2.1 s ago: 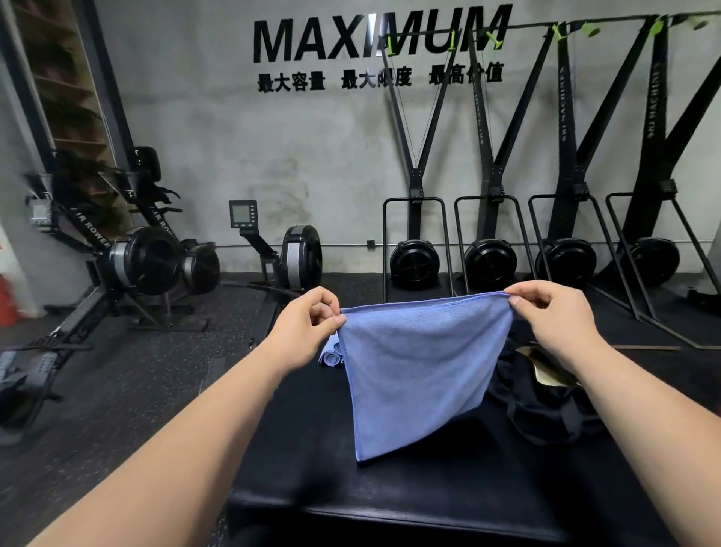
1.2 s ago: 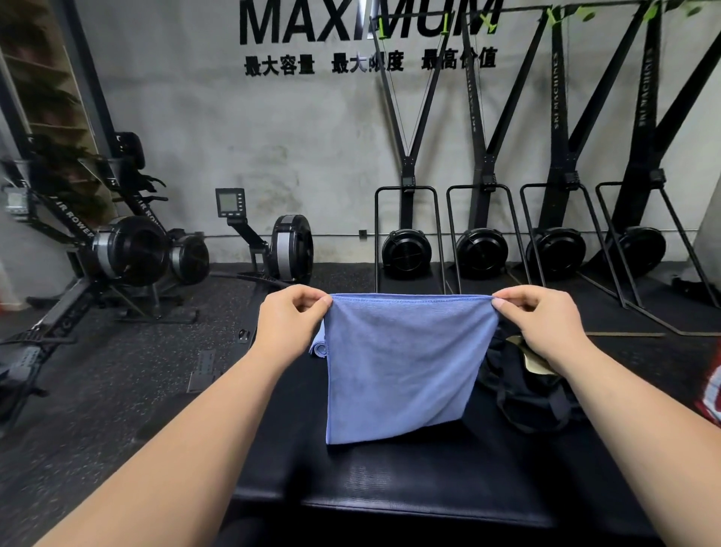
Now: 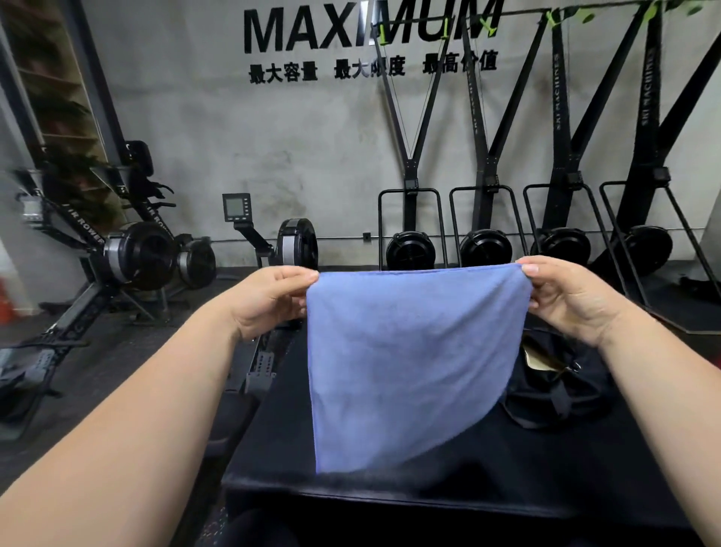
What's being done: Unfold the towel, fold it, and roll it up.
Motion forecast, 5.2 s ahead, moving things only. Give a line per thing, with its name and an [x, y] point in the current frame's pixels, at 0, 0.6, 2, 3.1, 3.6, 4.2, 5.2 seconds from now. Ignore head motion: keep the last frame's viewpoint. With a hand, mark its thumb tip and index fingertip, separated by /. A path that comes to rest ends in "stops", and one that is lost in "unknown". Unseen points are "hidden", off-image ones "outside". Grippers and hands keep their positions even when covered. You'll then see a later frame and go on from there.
light blue towel: [408, 359] [409, 447] [398, 424] [402, 434] [404, 437] [406, 440] [410, 446]
left hand: [317, 280]/[321, 290] [330, 372]/[335, 379] [385, 434]/[378, 404] [368, 489]/[362, 441] [353, 512]/[361, 473] [336, 505]/[347, 488] [325, 475]/[325, 476]
right hand: [522, 275]/[510, 273] [475, 371]/[469, 371] [403, 427]/[412, 404] [468, 505]/[474, 460] [496, 515]/[493, 497] [499, 522]/[493, 501] [507, 484]/[506, 480]

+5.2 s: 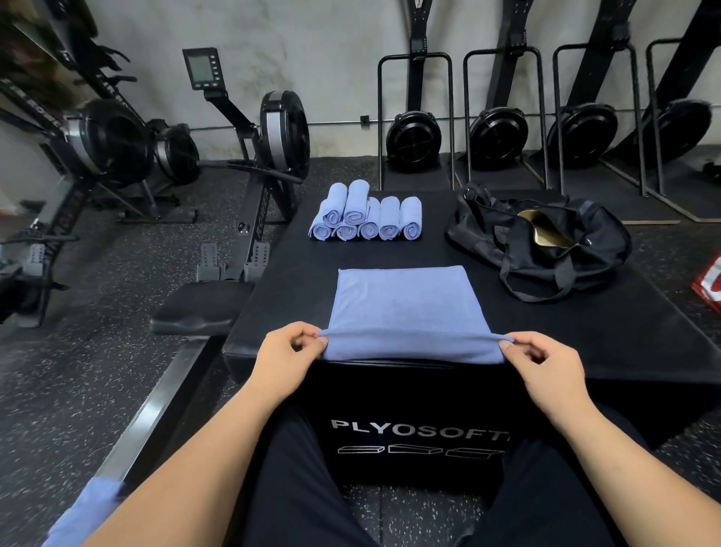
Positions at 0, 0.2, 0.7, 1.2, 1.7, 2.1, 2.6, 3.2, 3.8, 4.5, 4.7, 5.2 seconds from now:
light blue towel: [408, 315] [409, 318] [408, 303] [403, 300] [402, 300] [398, 294] [403, 298] [409, 293] [410, 294] [407, 293] [409, 295] [411, 300]
left hand: [322, 342]/[322, 342] [325, 336]/[326, 337] [331, 284]/[334, 280] [345, 296]/[341, 278] [347, 296]/[340, 277] [395, 292]/[383, 275] [383, 300]/[367, 277] [375, 309]/[364, 288] [375, 305]/[367, 284] [390, 325]/[389, 302] [390, 328]/[395, 317] [384, 356]/[385, 340]
right hand: [503, 346]/[503, 342] [508, 337]/[506, 330] [482, 281]/[472, 276] [465, 292]/[459, 273] [465, 285]/[460, 266] [401, 290]/[405, 276] [424, 293]/[430, 273] [412, 304]/[412, 285] [416, 301]/[412, 281] [405, 318]/[412, 290] [413, 326]/[419, 295] [448, 367]/[449, 328]

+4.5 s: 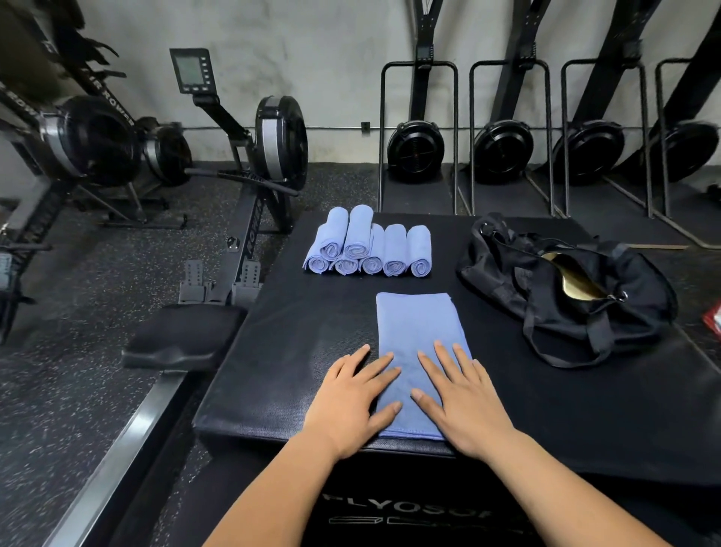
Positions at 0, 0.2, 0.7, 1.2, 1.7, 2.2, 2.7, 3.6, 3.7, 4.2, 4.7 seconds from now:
light blue towel: [419, 356] [421, 360] [425, 371] [428, 383] [428, 385] [427, 380] [427, 379] [425, 378] [425, 378] [423, 375] [424, 371]
left hand: [399, 400]/[397, 366] [398, 404]/[404, 386] [391, 445]/[392, 421] [377, 464]/[385, 445] [375, 442]/[382, 434] [377, 430]/[383, 421] [379, 444]/[389, 433] [371, 416]/[375, 432] [370, 414]/[379, 412] [385, 431]/[390, 417] [380, 418]/[382, 402]
right hand: [416, 390]/[423, 351] [426, 403]/[432, 359] [471, 464]/[470, 407] [477, 469]/[476, 448] [481, 455]/[480, 437] [482, 438]/[481, 434] [481, 449]/[473, 436] [474, 422]/[472, 422] [476, 421]/[477, 419] [483, 431]/[470, 416] [477, 418]/[470, 402]

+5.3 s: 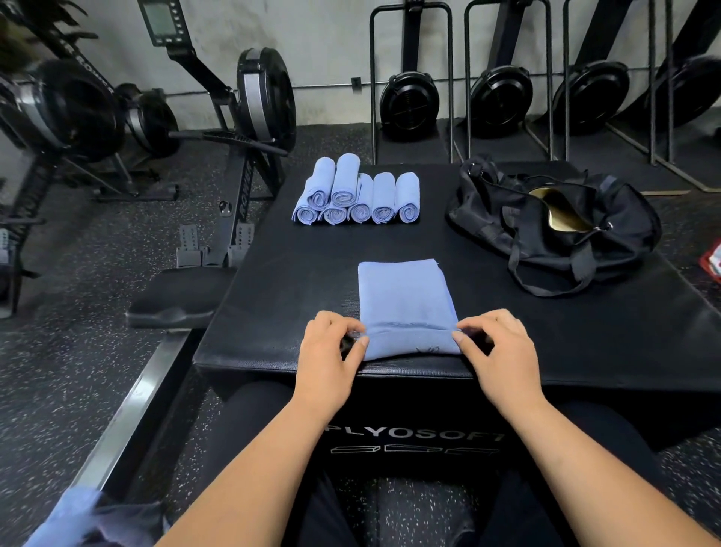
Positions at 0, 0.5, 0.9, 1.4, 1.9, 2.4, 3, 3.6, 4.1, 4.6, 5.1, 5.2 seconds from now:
light blue towel: [407, 311] [406, 307] [407, 309] [406, 317] [405, 314] [407, 325] [404, 320] [404, 319] [397, 316] [391, 326] [374, 335] [371, 324]
left hand: [363, 342]/[367, 336] [370, 354]/[371, 328] [365, 346]/[360, 333] [361, 338]/[365, 326] [366, 348]/[369, 322] [361, 334]/[360, 327] [369, 337]/[368, 319] [359, 314]/[357, 313] [359, 300]/[337, 297] [372, 319]/[334, 301] [384, 316]/[339, 289] [382, 306]/[338, 283]
right hand: [458, 337]/[458, 333] [455, 350]/[452, 328] [457, 339]/[456, 324] [457, 332]/[456, 324] [448, 347]/[447, 323] [452, 330]/[453, 324] [453, 332]/[446, 318] [441, 314]/[440, 312] [431, 315]/[420, 305] [414, 326]/[413, 318] [395, 340]/[397, 339] [388, 329]/[394, 325]

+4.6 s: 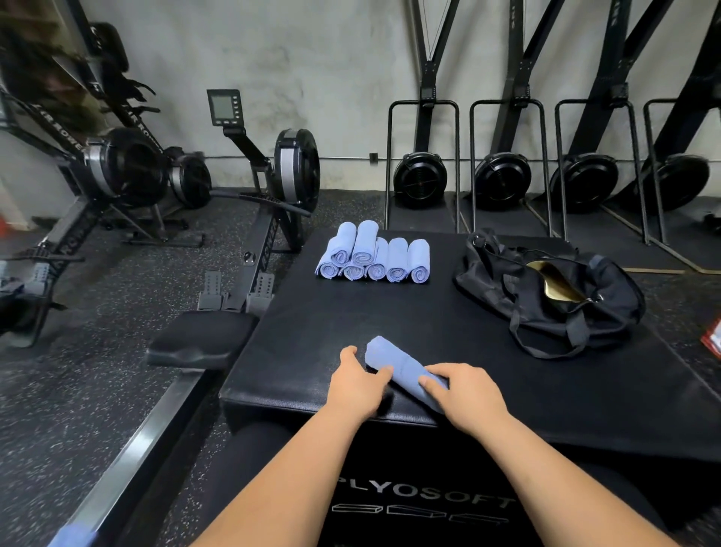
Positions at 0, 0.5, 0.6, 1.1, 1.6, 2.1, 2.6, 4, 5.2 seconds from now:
light blue towel: [406, 371] [392, 373] [392, 366] [393, 319] [400, 288] [396, 263] [392, 257] [391, 243] [391, 243]
left hand: [386, 366]/[352, 348] [398, 363]/[357, 337] [397, 354]/[357, 331] [383, 299]/[372, 295] [377, 283]/[364, 270] [372, 302]/[351, 281] [376, 303]/[354, 280] [269, 346]/[247, 317] outside
right hand: [424, 375]/[422, 368] [407, 386]/[409, 385] [402, 374]/[407, 371] [393, 321]/[401, 310] [397, 276]/[405, 269] [388, 243]/[399, 242] [390, 240]/[397, 239] [281, 317]/[293, 295] outside/[96, 524]

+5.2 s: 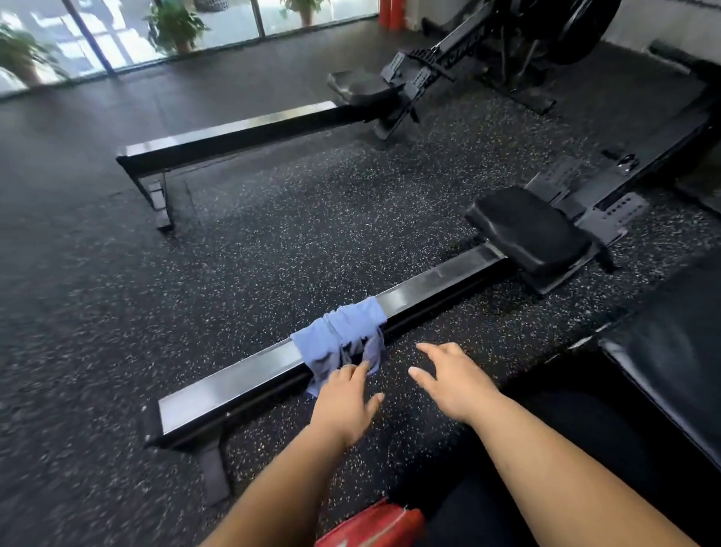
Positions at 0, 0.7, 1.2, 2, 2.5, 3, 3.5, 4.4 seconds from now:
light blue towel: [345, 335] [345, 335] [351, 322] [366, 317] [401, 326] [504, 321] outside outside
left hand: [382, 392]/[363, 359] [355, 366]/[345, 337] [367, 349]/[363, 322] [356, 328]/[363, 310] [397, 313]/[401, 296] [483, 290]/[483, 287] outside outside
right hand: [412, 365]/[421, 341] [376, 355]/[382, 337] [371, 353]/[376, 338] [388, 335]/[390, 310] [415, 317]/[410, 305] [526, 281]/[521, 268] outside outside

